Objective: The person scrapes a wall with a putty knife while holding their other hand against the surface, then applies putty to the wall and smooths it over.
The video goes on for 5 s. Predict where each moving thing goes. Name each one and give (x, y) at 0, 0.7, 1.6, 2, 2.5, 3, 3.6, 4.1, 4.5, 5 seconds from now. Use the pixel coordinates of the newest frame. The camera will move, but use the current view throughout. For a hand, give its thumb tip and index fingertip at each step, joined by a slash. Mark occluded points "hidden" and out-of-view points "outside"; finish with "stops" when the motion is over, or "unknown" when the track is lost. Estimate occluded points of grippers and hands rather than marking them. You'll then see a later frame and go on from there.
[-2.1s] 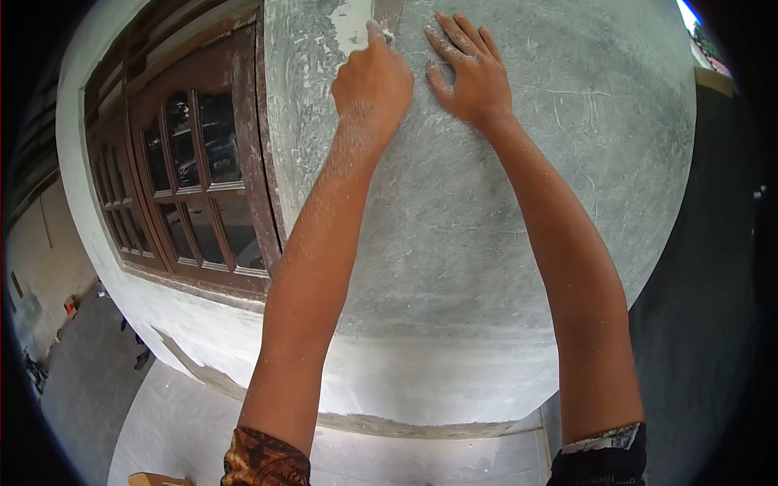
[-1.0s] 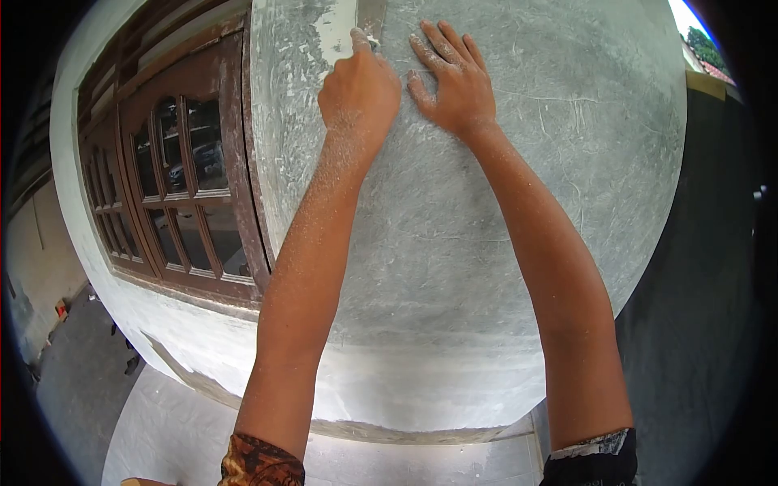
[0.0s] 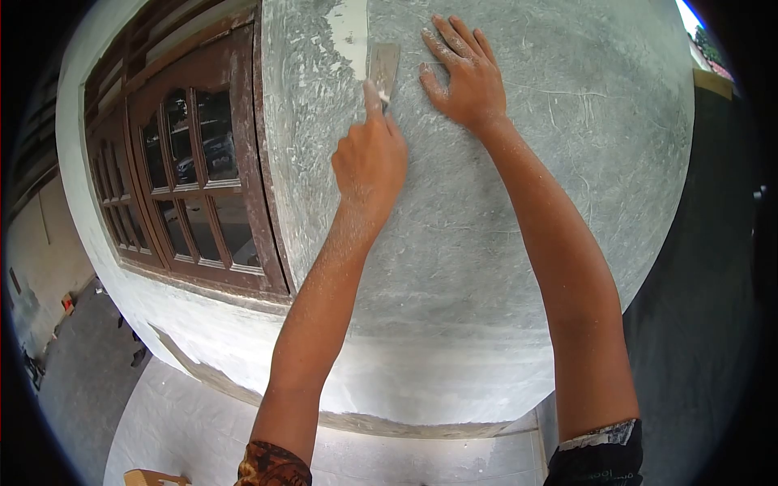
metal putty knife with dark handle: (379, 92) (383, 29) (393, 15) (400, 30) (410, 32) (395, 41) (399, 21) (397, 36) (398, 38) (391, 19)
left hand: (390, 121)/(363, 93) (394, 47)/(367, 21) (406, 28)/(382, 16) (407, 42)/(396, 22) (328, 20)/(325, 1) (327, 50)/(321, 8) (327, 52)/(315, 7) stops
right hand: (428, 66)/(423, 33) (427, 65)/(425, 32) (428, 66)/(424, 33) (412, 74)/(404, 55) (420, 50)/(427, 34) (389, 66)/(407, 38) (400, 50)/(410, 23) (397, 64)/(407, 37) (398, 70)/(408, 44) (392, 51)/(404, 26)

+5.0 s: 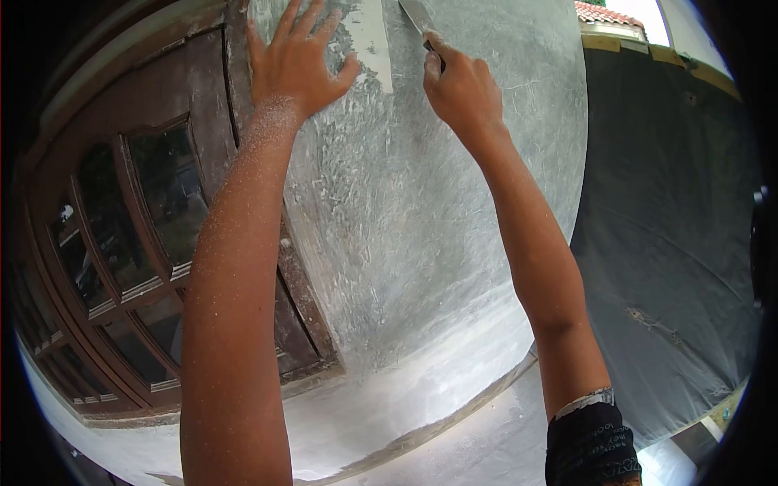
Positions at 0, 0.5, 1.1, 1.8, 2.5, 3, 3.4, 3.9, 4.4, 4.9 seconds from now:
right hand: (435, 64)/(432, 41) (438, 60)/(432, 38) (436, 60)/(430, 41) (436, 57)/(429, 39) (432, 60)/(424, 41) (428, 57)/(422, 35) (430, 62)/(421, 38) (426, 66)/(420, 44) (422, 58)/(416, 37) (425, 68)/(418, 51)

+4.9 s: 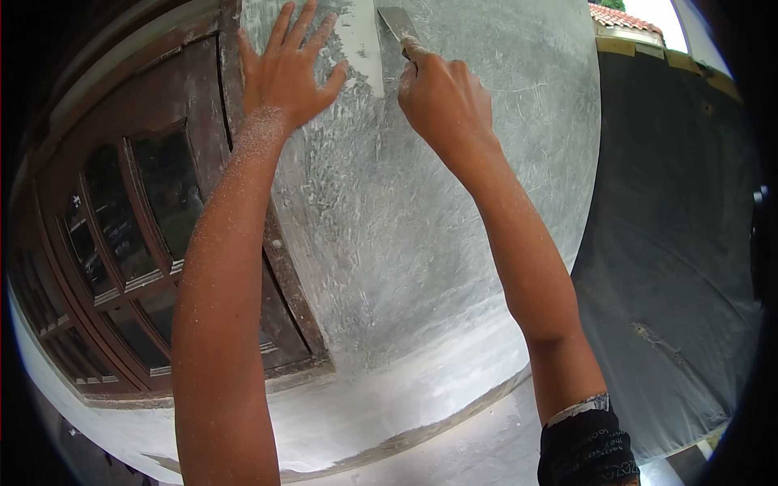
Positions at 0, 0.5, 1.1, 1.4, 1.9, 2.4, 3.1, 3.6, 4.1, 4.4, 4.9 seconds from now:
metal putty knife with dark handle: (407, 43) (399, 22) (411, 42) (423, 43) (426, 20) (427, 38) (423, 31) (421, 21) (416, 20) (412, 12) (414, 29)
left hand: (335, 70)/(321, 19) (337, 90)/(331, 33) (340, 89)/(339, 35) (339, 90)/(336, 36) (342, 77)/(350, 35) unknown
right hand: (414, 72)/(410, 53) (412, 52)/(409, 28) (422, 81)/(417, 62) (432, 72)/(424, 49) (435, 47)/(427, 25) (436, 65)/(430, 44) (432, 63)/(424, 41) (432, 63)/(427, 49) (423, 50)/(414, 28) (424, 51)/(417, 30) (425, 58)/(415, 35)

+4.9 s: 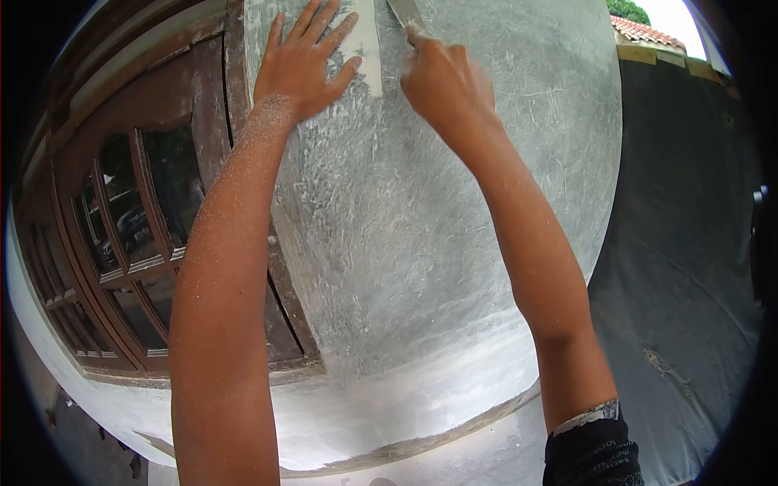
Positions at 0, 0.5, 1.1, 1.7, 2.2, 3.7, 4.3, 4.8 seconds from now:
metal putty knife with dark handle: (412, 27) (408, 15) (406, 27) (395, 18) (391, 21) (389, 1) (399, 18) outside
right hand: (422, 56)/(415, 34) (416, 46)/(411, 24) (413, 59)/(407, 38) (400, 44)/(399, 22) (394, 43)/(396, 22) (397, 24)/(399, 6) (403, 39)/(405, 20) (399, 21)/(401, 5)

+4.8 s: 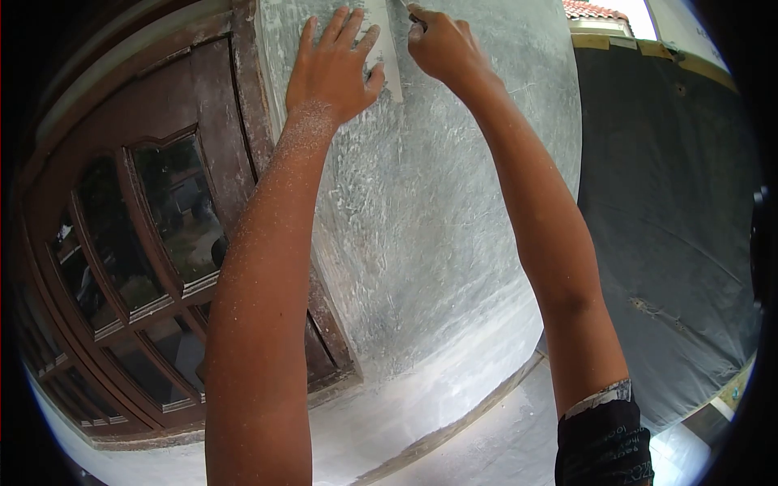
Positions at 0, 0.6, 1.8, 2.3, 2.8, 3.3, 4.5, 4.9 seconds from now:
metal putty knife with dark handle: (411, 11) (421, 20) (422, 9) (426, 20) (425, 9) (431, 28) (436, 16) (436, 10)
right hand: (418, 31)/(413, 15) (428, 42)/(422, 25) (432, 33)/(422, 13) (439, 53)/(427, 35) (440, 45)/(425, 18) (443, 56)/(428, 35) (449, 46)/(436, 24) (449, 47)/(435, 27)

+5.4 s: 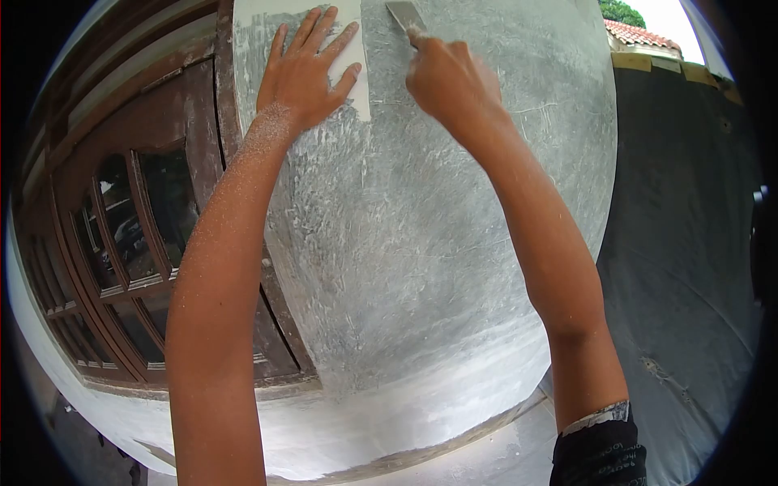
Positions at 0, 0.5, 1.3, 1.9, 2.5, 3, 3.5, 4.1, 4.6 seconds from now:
metal putty knife with dark handle: (413, 32) (409, 14) (405, 6) (406, 15) (401, 23) (396, 10) (392, 12) (392, 8) (394, 22)
left hand: (350, 67)/(346, 23) (345, 60)/(338, 18) (347, 49)/(340, 8) stops
right hand: (428, 64)/(419, 46) (428, 49)/(416, 28) (422, 38)/(418, 20) (414, 38)/(411, 20) (411, 46)/(405, 24) (409, 37)/(404, 17) (407, 42)/(403, 24) (403, 29)/(399, 12) (402, 49)/(396, 28)

